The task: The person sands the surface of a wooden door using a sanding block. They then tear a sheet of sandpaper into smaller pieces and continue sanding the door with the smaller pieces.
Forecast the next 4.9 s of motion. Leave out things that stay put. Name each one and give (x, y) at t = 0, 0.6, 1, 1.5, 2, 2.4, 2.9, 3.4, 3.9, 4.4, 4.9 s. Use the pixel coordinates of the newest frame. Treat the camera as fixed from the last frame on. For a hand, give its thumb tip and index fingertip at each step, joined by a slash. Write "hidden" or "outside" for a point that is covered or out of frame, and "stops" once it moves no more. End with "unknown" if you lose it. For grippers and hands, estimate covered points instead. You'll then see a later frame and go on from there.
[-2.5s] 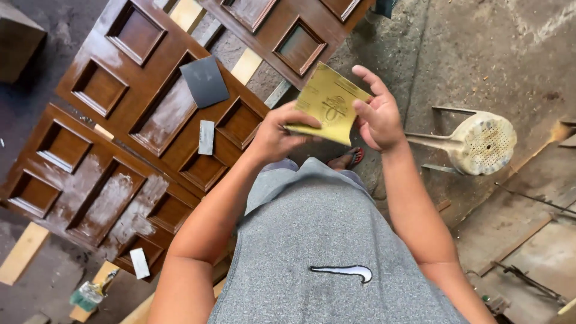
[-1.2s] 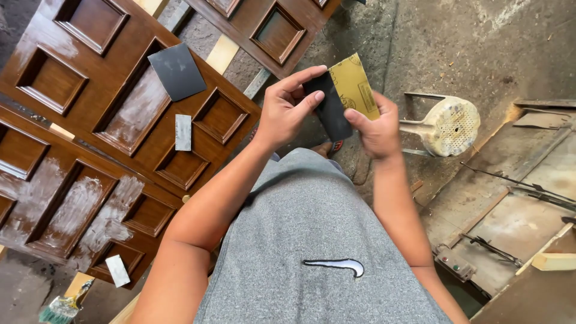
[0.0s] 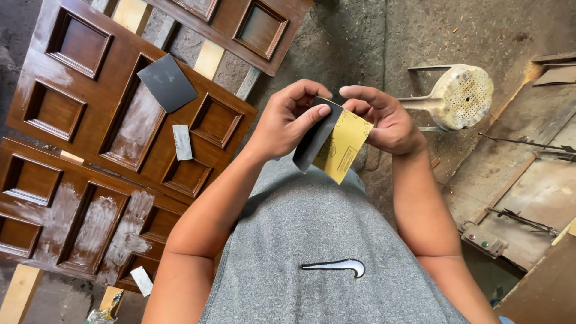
black sandpaper with yellow backing: (332, 140) (328, 135) (338, 132) (349, 126) (355, 131) (362, 135) (368, 135) (376, 137) (364, 147) (345, 139) (354, 139)
left hand: (328, 103)/(331, 88) (330, 117)/(332, 92) (343, 136)/(340, 96) (354, 140)/(351, 109) (353, 141)/(354, 121) (359, 134)/(363, 123) (360, 135)/(368, 128) (368, 136)/(376, 130) (363, 134)/(365, 136) (352, 107)/(354, 116) (350, 105)/(352, 111)
right hand: (356, 132)/(342, 93) (338, 131)/(345, 100) (343, 121)/(350, 114) (354, 118)/(363, 115) (354, 129)/(363, 124) (355, 137)/(363, 128) (358, 138)/(365, 129) (369, 138)/(374, 131) (366, 148)/(372, 137) (363, 127)/(368, 110) (401, 124)/(367, 106)

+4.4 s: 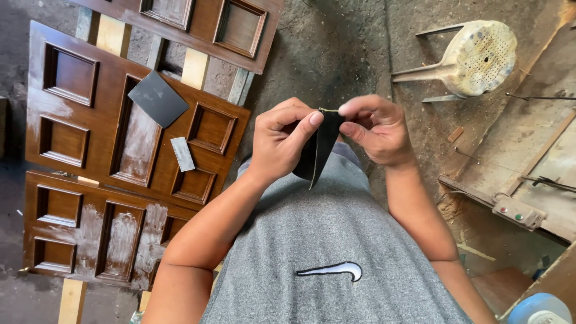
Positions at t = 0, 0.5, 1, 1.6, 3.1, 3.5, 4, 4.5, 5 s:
black sandpaper with yellow backing: (320, 144) (327, 146) (342, 158) (401, 137) (543, 92) (456, 48) (415, 70) (431, 72) (415, 105)
left hand: (318, 113)/(324, 121) (317, 110)/(321, 115) (330, 121)/(328, 133) (394, 108)/(369, 127) (513, 99)/(485, 113) (441, 90)/(440, 65) (394, 74)/(397, 53) (408, 62)/(413, 50) (407, 80)/(413, 76)
right hand: (341, 127)/(344, 108) (370, 127)/(338, 107) (341, 127)/(346, 137) (399, 102)/(404, 113) (571, 73)/(557, 54) (481, 62)/(485, 43) (441, 57)/(469, 27) (466, 54)/(480, 36) (416, 99)/(412, 85)

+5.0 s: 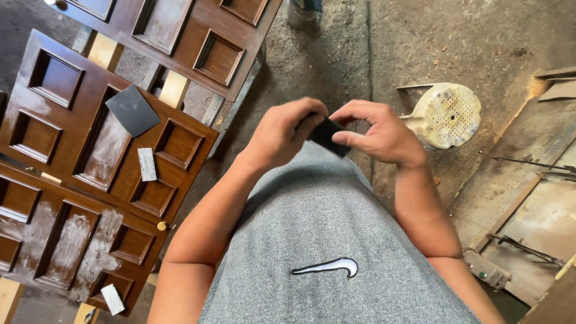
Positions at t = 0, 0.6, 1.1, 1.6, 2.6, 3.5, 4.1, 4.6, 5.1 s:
black sandpaper with yellow backing: (329, 135) (318, 133) (350, 138) (431, 126) (436, 0) outside outside outside (275, 115)
left hand: (321, 112)/(325, 109) (310, 127)/(312, 119) (338, 121)/(350, 123) (431, 110)/(436, 111) (433, 10)/(417, 38) outside outside outside (288, 113)/(267, 108)
right hand: (331, 130)/(330, 118) (322, 127)/(322, 135) (358, 137)/(355, 138) (437, 121)/(432, 131) outside/(452, 10) outside outside outside (337, 75)/(333, 67)

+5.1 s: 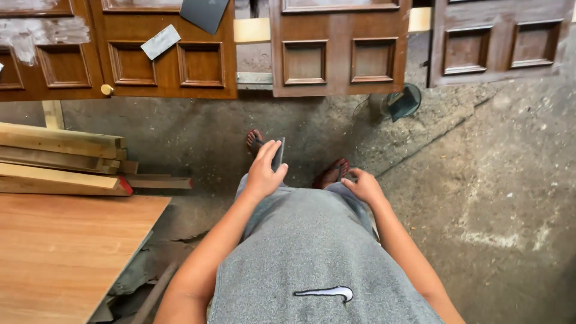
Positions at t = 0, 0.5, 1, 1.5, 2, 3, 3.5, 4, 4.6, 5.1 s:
black sandpaper with yellow backing: (278, 155) (268, 90) (263, 71) (264, 82) (277, 81) (309, 29) (297, 27) (291, 26) (325, 30) (313, 28)
left hand: (286, 166)/(281, 143) (265, 108)/(271, 86) (272, 86)/(262, 61) (267, 92)/(267, 66) (278, 90)/(280, 69) (305, 52)/(320, 36) (301, 62)/(312, 35) (291, 58)/(305, 36) (312, 68)/(334, 39) (305, 60)/(324, 38)
right hand: (341, 182)/(347, 173) (316, 191)/(328, 184) (322, 185)/(332, 177) (295, 183)/(304, 179) (287, 181)/(295, 176) (301, 175)/(308, 171) (292, 172)/(297, 174) stops

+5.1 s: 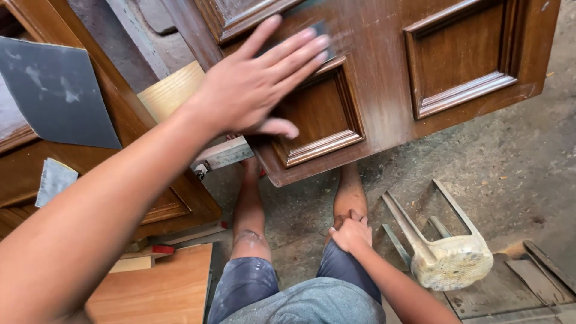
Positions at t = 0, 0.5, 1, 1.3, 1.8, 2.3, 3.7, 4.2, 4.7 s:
black sandpaper with yellow backing: (292, 50) (259, 54) (269, 43) (251, 50) (228, 62) (219, 77) (216, 75) (210, 69) (268, 46)
left hand: (302, 142)/(324, 53) (272, 147)/(299, 56) (289, 134)/(307, 40) (270, 138)/(292, 45) (250, 151)/(268, 56) (236, 167)/(257, 77) (243, 141)/(253, 74) (227, 148)/(247, 67) (276, 141)/(300, 47)

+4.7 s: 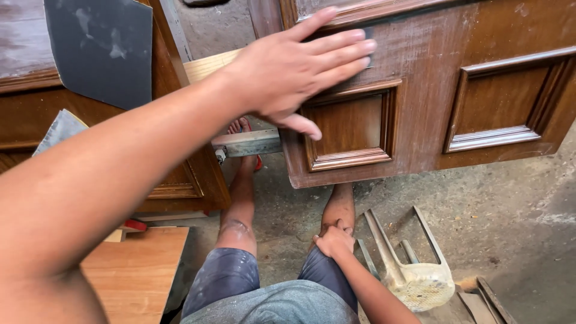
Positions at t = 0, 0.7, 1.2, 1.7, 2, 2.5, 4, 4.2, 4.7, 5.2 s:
black sandpaper with yellow backing: (333, 52) (316, 58) (290, 80) (298, 185) (348, 204) (340, 126) (314, 145) (316, 128) (347, 134) (346, 130)
left hand: (316, 146)/(361, 61) (312, 149)/(356, 68) (280, 110)/(320, 86) (293, 208)/(298, 174) (348, 222)/(342, 198) (252, 272)/(234, 250) (252, 259)/(240, 247) stops
right hand: (314, 234)/(328, 233) (330, 235)/(342, 230) (371, 234)/(374, 221) (393, 229)/(390, 203) (351, 228)/(351, 189) (323, 147)/(333, 114) (304, 159)/(303, 126) (306, 146)/(304, 107) (336, 144)/(347, 113) (334, 144)/(348, 112)

